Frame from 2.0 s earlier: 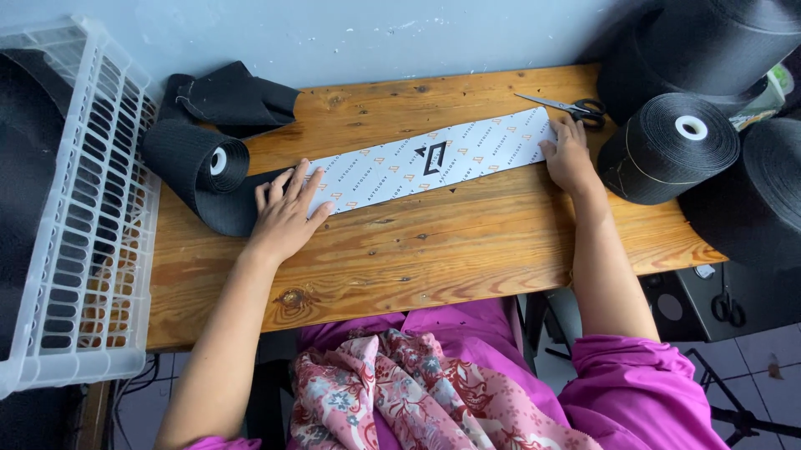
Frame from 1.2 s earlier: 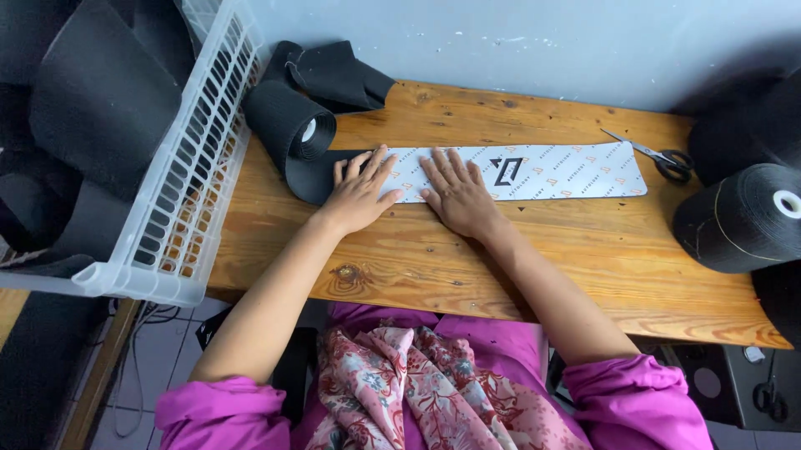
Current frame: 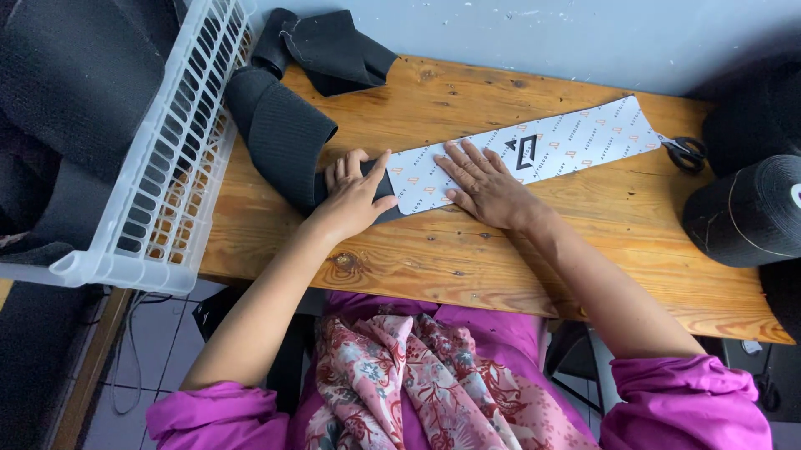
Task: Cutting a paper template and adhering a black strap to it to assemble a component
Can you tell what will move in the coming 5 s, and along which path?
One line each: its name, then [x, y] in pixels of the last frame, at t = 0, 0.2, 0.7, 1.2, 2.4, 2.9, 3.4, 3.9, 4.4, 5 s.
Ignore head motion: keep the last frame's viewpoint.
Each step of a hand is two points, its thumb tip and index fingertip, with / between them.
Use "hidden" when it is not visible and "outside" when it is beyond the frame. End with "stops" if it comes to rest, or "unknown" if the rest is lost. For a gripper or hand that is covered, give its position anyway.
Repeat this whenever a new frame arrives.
small loose roll of black strap: [288, 140] [282, 140] [281, 136] [280, 133] [281, 132] [286, 132] [291, 133] [296, 135] [296, 132] [312, 127]
left hand: [394, 199]/[384, 154] [394, 200]/[387, 156] [377, 190]/[374, 159] [376, 169]/[376, 148] [382, 153]/[380, 169] [393, 166]/[390, 163] [390, 168]/[390, 168] [342, 199]/[328, 182] [371, 217]/[362, 211] [382, 203]/[371, 185]
right hand: [446, 192]/[440, 159] [446, 194]/[439, 160] [447, 193]/[439, 161] [448, 195]/[440, 163] [448, 194]/[438, 162] [448, 194]/[440, 161] [418, 192]/[420, 165] [425, 195]/[401, 170] stops

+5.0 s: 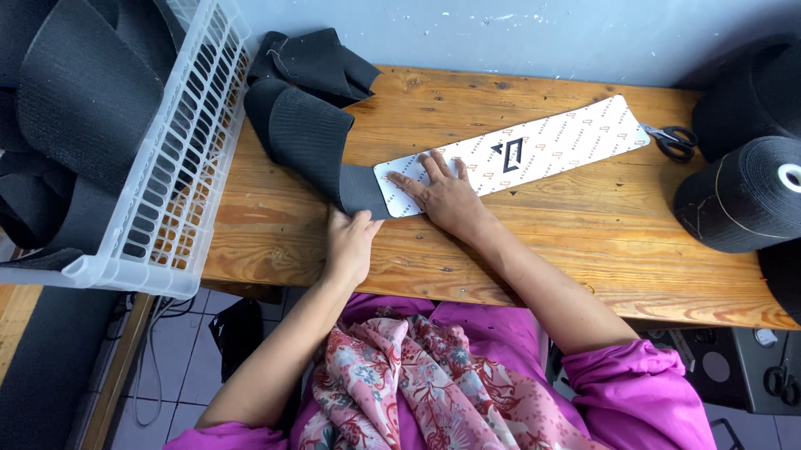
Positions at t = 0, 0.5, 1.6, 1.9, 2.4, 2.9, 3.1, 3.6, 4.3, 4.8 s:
small loose roll of black strap: [304, 140] [307, 141] [279, 159] [275, 159] [276, 158] [294, 157] [286, 155] [296, 140] [321, 132] [314, 142]
left hand: [374, 208]/[363, 192] [395, 246]/[410, 256] [372, 162]/[370, 175] [375, 164]/[374, 178] [377, 168]/[375, 178] [351, 260]/[339, 237] [348, 250]/[335, 233] [369, 225]/[356, 211] [390, 201]/[371, 191] [429, 200]/[439, 184]
right hand: [413, 195]/[392, 174] [413, 195]/[392, 176] [418, 199]/[392, 176] [418, 200]/[393, 177] [415, 198]/[393, 178] [416, 198]/[392, 177] [416, 197]/[393, 175] [415, 195]/[393, 177] [413, 195]/[391, 176] [424, 198]/[409, 183]

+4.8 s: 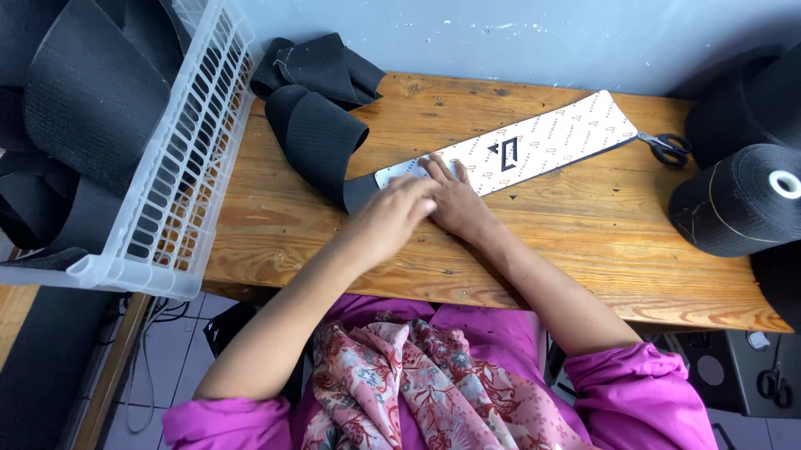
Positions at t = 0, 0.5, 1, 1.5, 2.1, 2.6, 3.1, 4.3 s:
small loose roll of black strap: [317, 143] [267, 164] stops
left hand: [430, 202]/[439, 186] [372, 195]/[370, 172] [375, 182]/[375, 171] [381, 176]/[377, 175] [388, 181]/[385, 174] [386, 180]/[383, 173] [389, 181]/[388, 175] [384, 181]/[380, 172]
right hand: [423, 200]/[408, 186] [418, 201]/[394, 180] [418, 202]/[392, 180] [420, 202]/[393, 181] [398, 201]/[393, 181] [397, 210]/[396, 180] stops

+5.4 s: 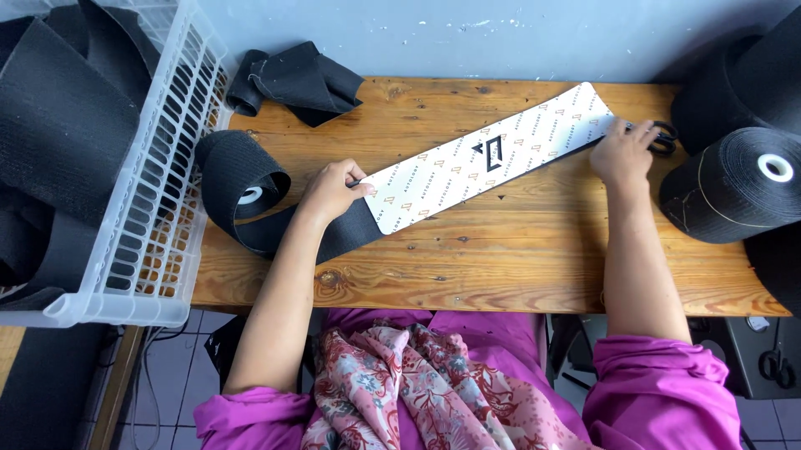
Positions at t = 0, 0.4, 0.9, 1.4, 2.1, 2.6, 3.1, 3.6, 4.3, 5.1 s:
black-handled scissors: [658, 136] [644, 121] [590, 122] [465, 206] [477, 197] [481, 202] [504, 260] stops
right hand: [611, 143]/[621, 122] [646, 136]/[653, 132] [582, 125]/[577, 108] [487, 211]/[493, 183] [503, 219]/[483, 180] [502, 215]/[501, 189] [530, 268]/[528, 250] [611, 128]/[623, 120] [610, 113]/[615, 119] [607, 113]/[614, 120]

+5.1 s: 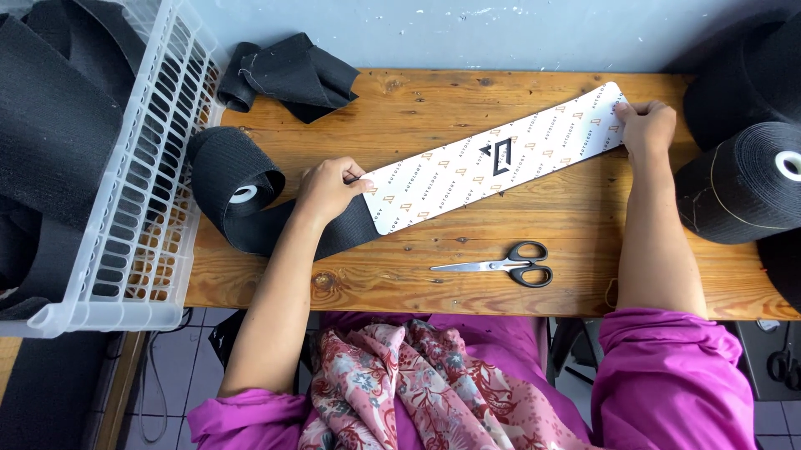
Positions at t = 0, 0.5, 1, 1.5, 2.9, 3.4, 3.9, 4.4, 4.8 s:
right hand: [617, 104]/[625, 111] [616, 106]/[625, 109] [625, 105]/[626, 110] [625, 107]/[625, 109] [629, 110]/[627, 108] [632, 111]/[630, 109] [628, 112]/[634, 112] [615, 113]/[633, 111] [505, 139]/[509, 97]

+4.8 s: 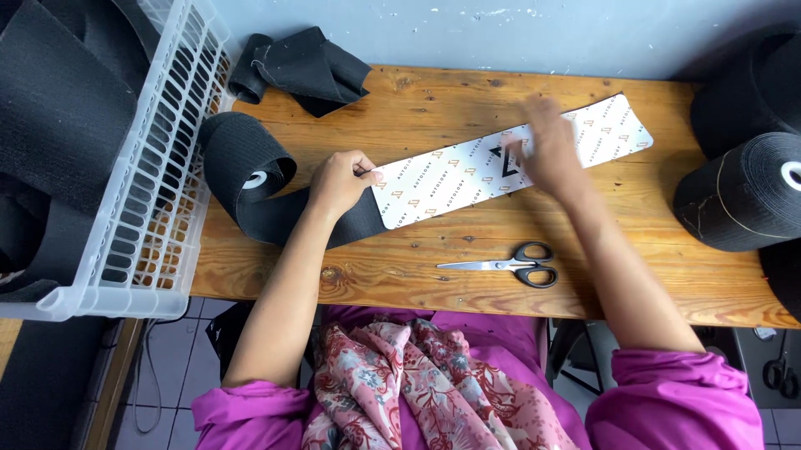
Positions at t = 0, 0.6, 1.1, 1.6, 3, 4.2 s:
left hand: [376, 176]/[374, 169] [370, 173]/[371, 167] [374, 175]/[377, 167] [359, 174]/[365, 171] [374, 183]/[373, 180] [369, 177]/[371, 175]
right hand: [511, 141]/[517, 98] [452, 179]/[464, 141] [417, 207]/[414, 172] [417, 208]/[412, 173] [438, 223]/[412, 167] [435, 220]/[421, 169]

